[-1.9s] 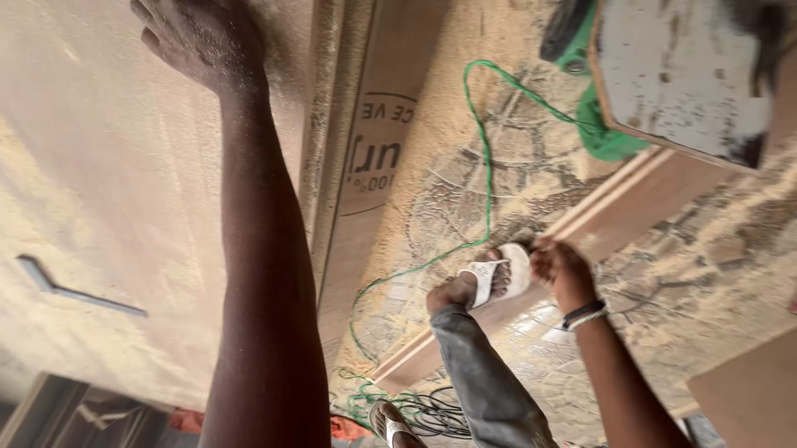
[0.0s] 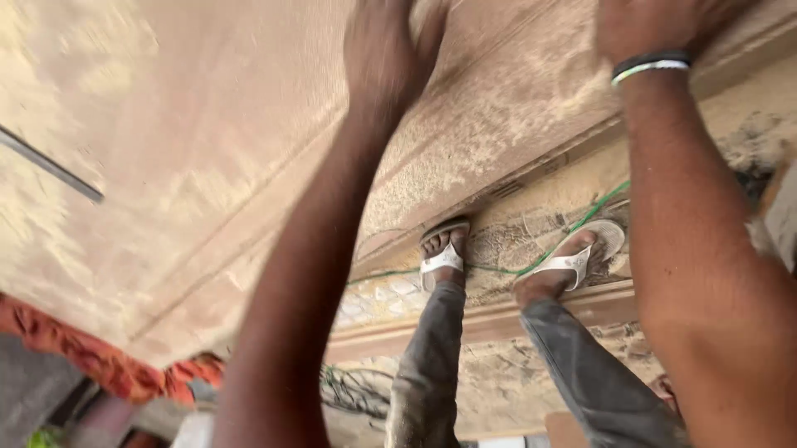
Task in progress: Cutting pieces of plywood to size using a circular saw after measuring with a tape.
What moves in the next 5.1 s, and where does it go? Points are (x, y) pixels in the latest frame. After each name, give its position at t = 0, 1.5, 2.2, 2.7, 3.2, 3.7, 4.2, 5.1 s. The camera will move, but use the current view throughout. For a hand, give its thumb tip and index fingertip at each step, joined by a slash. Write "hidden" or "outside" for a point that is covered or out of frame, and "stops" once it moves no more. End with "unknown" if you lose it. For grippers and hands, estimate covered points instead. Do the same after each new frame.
blue tape measure: hidden (464, 268) (503, 328) (548, 287) (553, 283) (549, 285) (555, 339) outside
narrow plywood strip with printed logo: (498, 193) (498, 193) (498, 193) (414, 233) (423, 228) (458, 235) (467, 269) (634, 356)
left hand: (449, 10)/outside (474, 263)/(472, 265) (493, 314)/(486, 313) (473, 231)/(442, 199) (469, 230)/(437, 200) (464, 233)/(460, 215) (472, 261)/(436, 259) (511, 381)/(495, 323)

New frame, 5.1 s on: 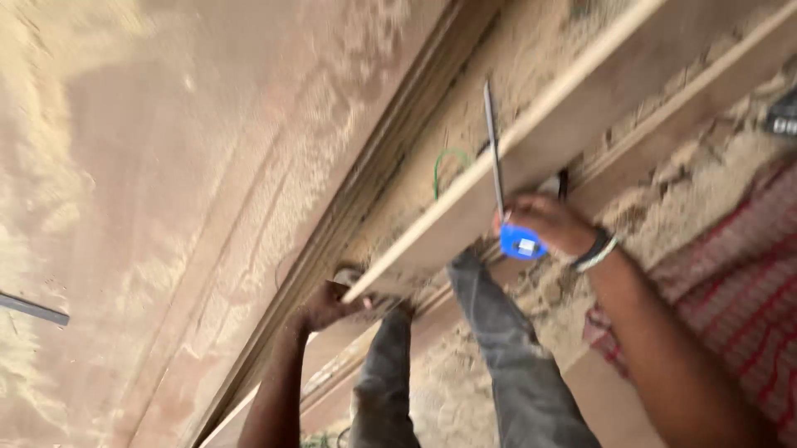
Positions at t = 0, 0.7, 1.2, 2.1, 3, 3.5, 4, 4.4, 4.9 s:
blue tape measure: (523, 241) (711, 124) (698, 115) (683, 118) (467, 347) (266, 352) (100, 357) outside outside
narrow plywood strip with printed logo: (430, 243) (447, 186) (439, 193) (437, 196) (292, 384) (256, 391) (220, 422) (228, 446) outside
left hand: (372, 293)/(366, 270) (463, 163)/(438, 177) (465, 159)/(442, 168) (461, 154)/(434, 173) (328, 324)/(335, 275) (200, 434)/(248, 409) (220, 445)/(249, 405) (238, 447)/(254, 418) outside
right hand: (508, 211)/(499, 219) (712, 116)/(700, 134) (680, 92)/(670, 116) (660, 109)/(652, 125) (451, 300)/(451, 303) unknown

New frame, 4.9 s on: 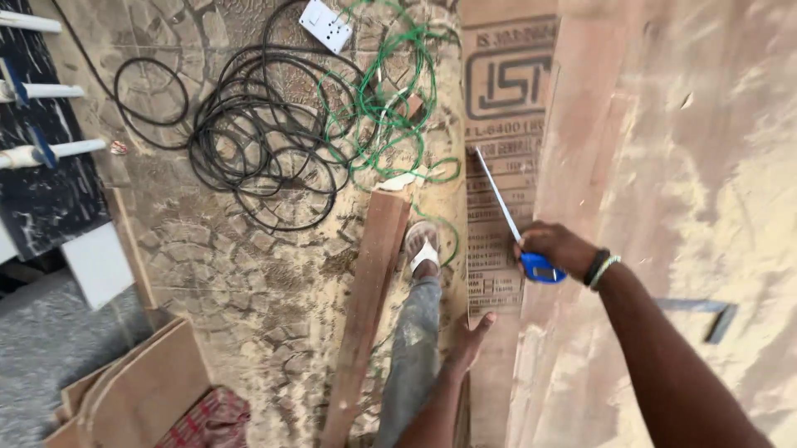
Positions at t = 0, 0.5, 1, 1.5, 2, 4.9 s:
blue tape measure: (540, 268) (757, 127) (787, 36) (771, 32) (783, 28) hidden
narrow plywood strip with printed logo: (498, 299) (583, 249) (603, 246) (602, 241) (607, 239) (614, 410)
left hand: (492, 316)/(488, 308) (594, 224)/(574, 217) (614, 231)/(585, 233) (612, 228)/(588, 233) (617, 226)/(593, 233) (618, 417)/(619, 378)
right hand: (525, 252)/(521, 259) (791, 132)/(783, 136) outside outside outside unknown

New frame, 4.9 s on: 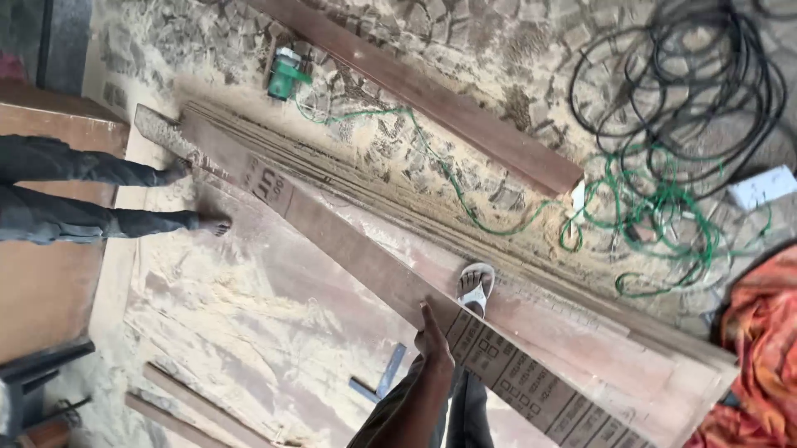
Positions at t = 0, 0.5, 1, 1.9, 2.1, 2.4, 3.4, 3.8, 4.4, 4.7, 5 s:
blue tape measure: hidden hidden hidden (630, 304) (629, 380) outside outside outside outside outside outside
narrow plywood strip with printed logo: (417, 299) (447, 184) (480, 144) (527, 200) stops
left hand: (422, 301)/(435, 309) (426, 170)/(436, 187) (445, 131)/(456, 147) (499, 280)/(502, 287) (616, 365)/(597, 350) outside outside outside outside outside outside

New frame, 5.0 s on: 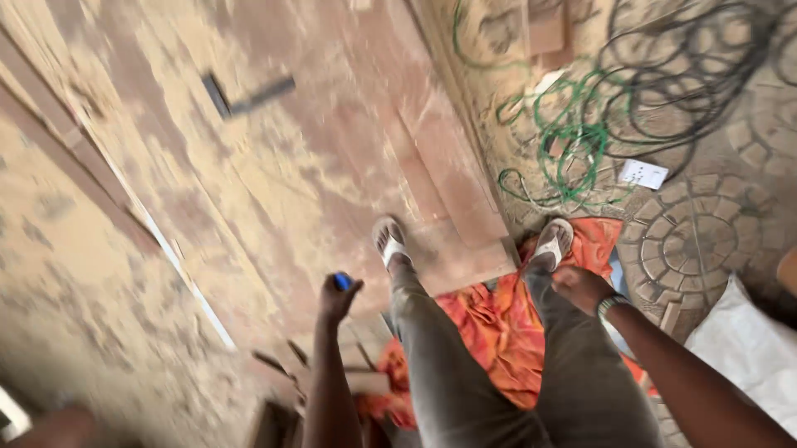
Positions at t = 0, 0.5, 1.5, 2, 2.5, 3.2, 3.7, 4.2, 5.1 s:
blue tape measure: (341, 281) (390, 233) (396, 235) (395, 234) (392, 237) (501, 217) (489, 203) (478, 190) (458, 213)
wide plywood strip: hidden hidden (447, 90) (468, 68) (463, 101) (463, 106) (454, 104) (451, 123) (463, 149)
sawdust-covered plywood strip: (423, 112) (423, 112) (423, 112) (460, 141) (425, 215) stops
left hand: (364, 284)/(348, 279) (401, 229)/(381, 232) (403, 230)/(386, 231) (404, 230)/(388, 230) (399, 232)/(384, 233) (507, 224)/(504, 216) (477, 227)/(467, 224) (490, 197)/(479, 188) (461, 204)/(455, 198)
right hand: (554, 287)/(558, 280) (487, 219)/(496, 206) (486, 185)/(492, 186) (520, 161)/(523, 162) (498, 180)/(499, 173) (518, 164)/(518, 160) (520, 164)/(520, 164) (510, 170)/(510, 173) (511, 173)/(515, 171)

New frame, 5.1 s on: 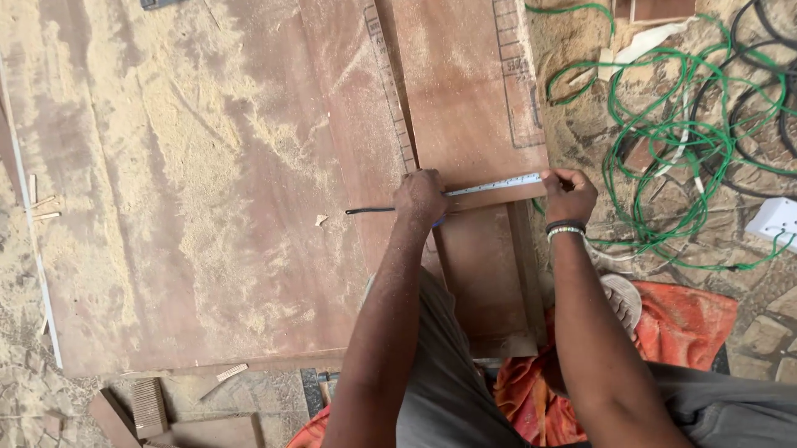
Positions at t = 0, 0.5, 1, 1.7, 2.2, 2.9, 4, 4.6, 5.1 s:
blue tape measure: (438, 220) (434, 220) (431, 221) (435, 224) (434, 224) (432, 222) (453, 189) outside hidden
wide plywood strip: (467, 93) (473, 132) (470, 142) stops
light blue pen: hidden hidden hidden (520, 196) (517, 197) (541, 178) (465, 174) outside (458, 154)
left hand: (446, 200)/(438, 188) (446, 197)/(433, 191) (449, 202)/(433, 191) (449, 204)/(433, 194) (451, 205)/(435, 194) (448, 199)/(440, 194) (324, 199)/(303, 190) (330, 205)/(310, 196) (327, 206)/(306, 198)

